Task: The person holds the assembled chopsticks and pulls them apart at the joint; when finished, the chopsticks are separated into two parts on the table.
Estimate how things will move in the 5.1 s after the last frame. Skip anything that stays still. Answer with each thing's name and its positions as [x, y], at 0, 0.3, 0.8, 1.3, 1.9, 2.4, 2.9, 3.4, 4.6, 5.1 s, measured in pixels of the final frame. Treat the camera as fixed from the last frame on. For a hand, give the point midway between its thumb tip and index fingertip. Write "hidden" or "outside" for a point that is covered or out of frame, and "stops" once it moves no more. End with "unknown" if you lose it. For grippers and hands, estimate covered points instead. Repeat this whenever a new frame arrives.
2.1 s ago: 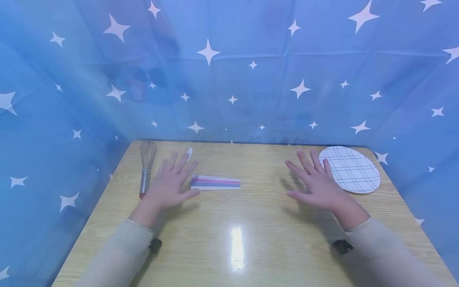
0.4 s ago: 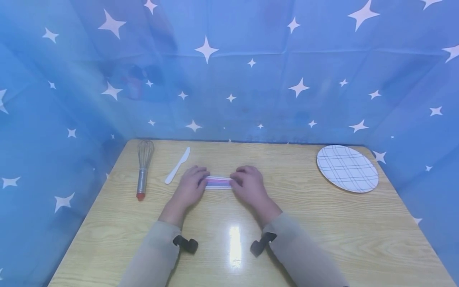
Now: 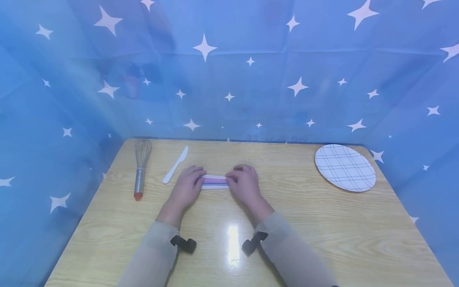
white paper strip: [214, 176] [214, 176] [215, 173] [218, 177] [240, 181] [256, 183] [260, 184] [261, 185] [247, 177] [248, 177]
white paper strip half: hidden hidden hidden hidden hidden hidden hidden hidden [274, 180] [290, 181]
left hand: [210, 175] [210, 175] [210, 173] [214, 176] [239, 181] [259, 183] [263, 185] [262, 186] [253, 181] [253, 178]
right hand: [231, 178] [231, 178] [233, 176] [233, 177] [251, 182] [268, 185] [269, 185] [270, 186] [282, 183] [297, 183]

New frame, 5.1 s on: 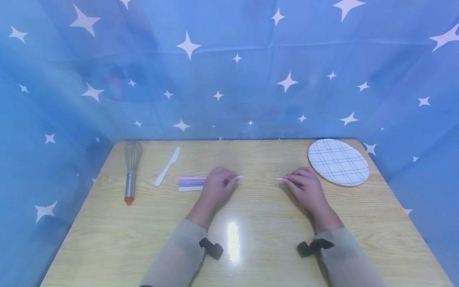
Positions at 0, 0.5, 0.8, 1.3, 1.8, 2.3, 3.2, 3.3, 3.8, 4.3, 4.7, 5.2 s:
white paper strip: [237, 177] [254, 176] [256, 176] [257, 176] [258, 177] [254, 175] [244, 177] stops
left hand: [245, 177] [261, 177] [262, 176] [261, 175] [262, 175] [259, 175] [200, 176] stops
right hand: [289, 180] [286, 179] [284, 178] [281, 178] [280, 177] [281, 176] [253, 177] [248, 178] [224, 180] [214, 179] stops

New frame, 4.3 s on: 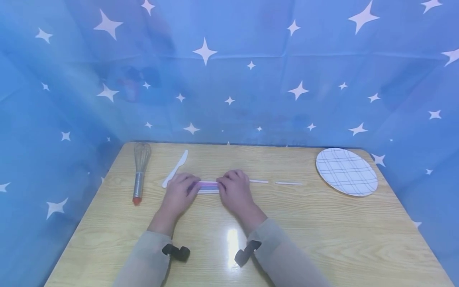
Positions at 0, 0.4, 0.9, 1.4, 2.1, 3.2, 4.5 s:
pale pink paper strip: [209, 182] [208, 182] [209, 181] [210, 184] [225, 186] [267, 191] [254, 184]
left hand: [206, 183] [206, 183] [206, 182] [212, 185] [227, 188] [269, 191] [259, 185]
right hand: [222, 183] [222, 183] [222, 182] [220, 183] [234, 188] [278, 192] [301, 188]

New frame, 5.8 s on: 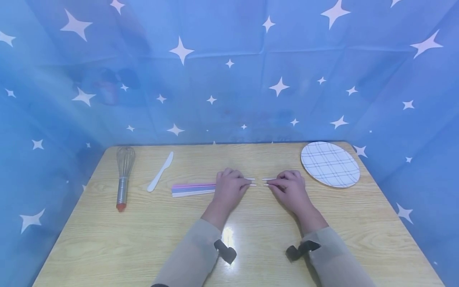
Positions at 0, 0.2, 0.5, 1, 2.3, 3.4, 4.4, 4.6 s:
pink paper strip: [196, 186] [196, 186] [196, 186] [196, 186] [202, 184] [199, 184] [250, 188] [255, 190]
left hand: [256, 184] [256, 184] [254, 182] [249, 182] [195, 183] [199, 183] [254, 190] [260, 191]
right hand: [275, 185] [275, 185] [275, 185] [271, 184] [221, 184] [210, 183] [256, 191] [263, 191]

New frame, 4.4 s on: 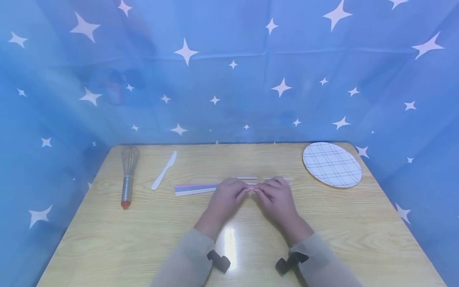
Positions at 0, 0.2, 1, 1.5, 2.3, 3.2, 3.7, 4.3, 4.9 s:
pink paper strip: [252, 187] [258, 189] [263, 188] stops
left hand: [256, 189] [262, 190] [268, 189] [269, 189] [268, 190] [266, 190] [268, 191] stops
right hand: [259, 190] [265, 191] [272, 189] [273, 190] [274, 191] [276, 191] [269, 192] stops

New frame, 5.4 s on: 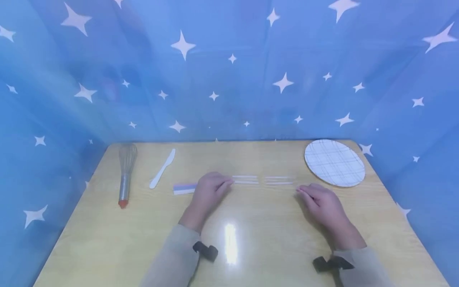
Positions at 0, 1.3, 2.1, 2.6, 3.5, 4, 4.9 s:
pink paper strip: [231, 181] [258, 190] [258, 190] [257, 190] [242, 187] stops
pink paper strip half: [299, 190] [273, 191] [271, 189] [271, 187] [280, 187] stops
left hand: [240, 182] [263, 189] [263, 189] [262, 186] [221, 181] [196, 184] [198, 185]
right hand: [302, 190] [277, 191] [277, 189] [276, 186] [247, 184] [222, 186] [211, 187]

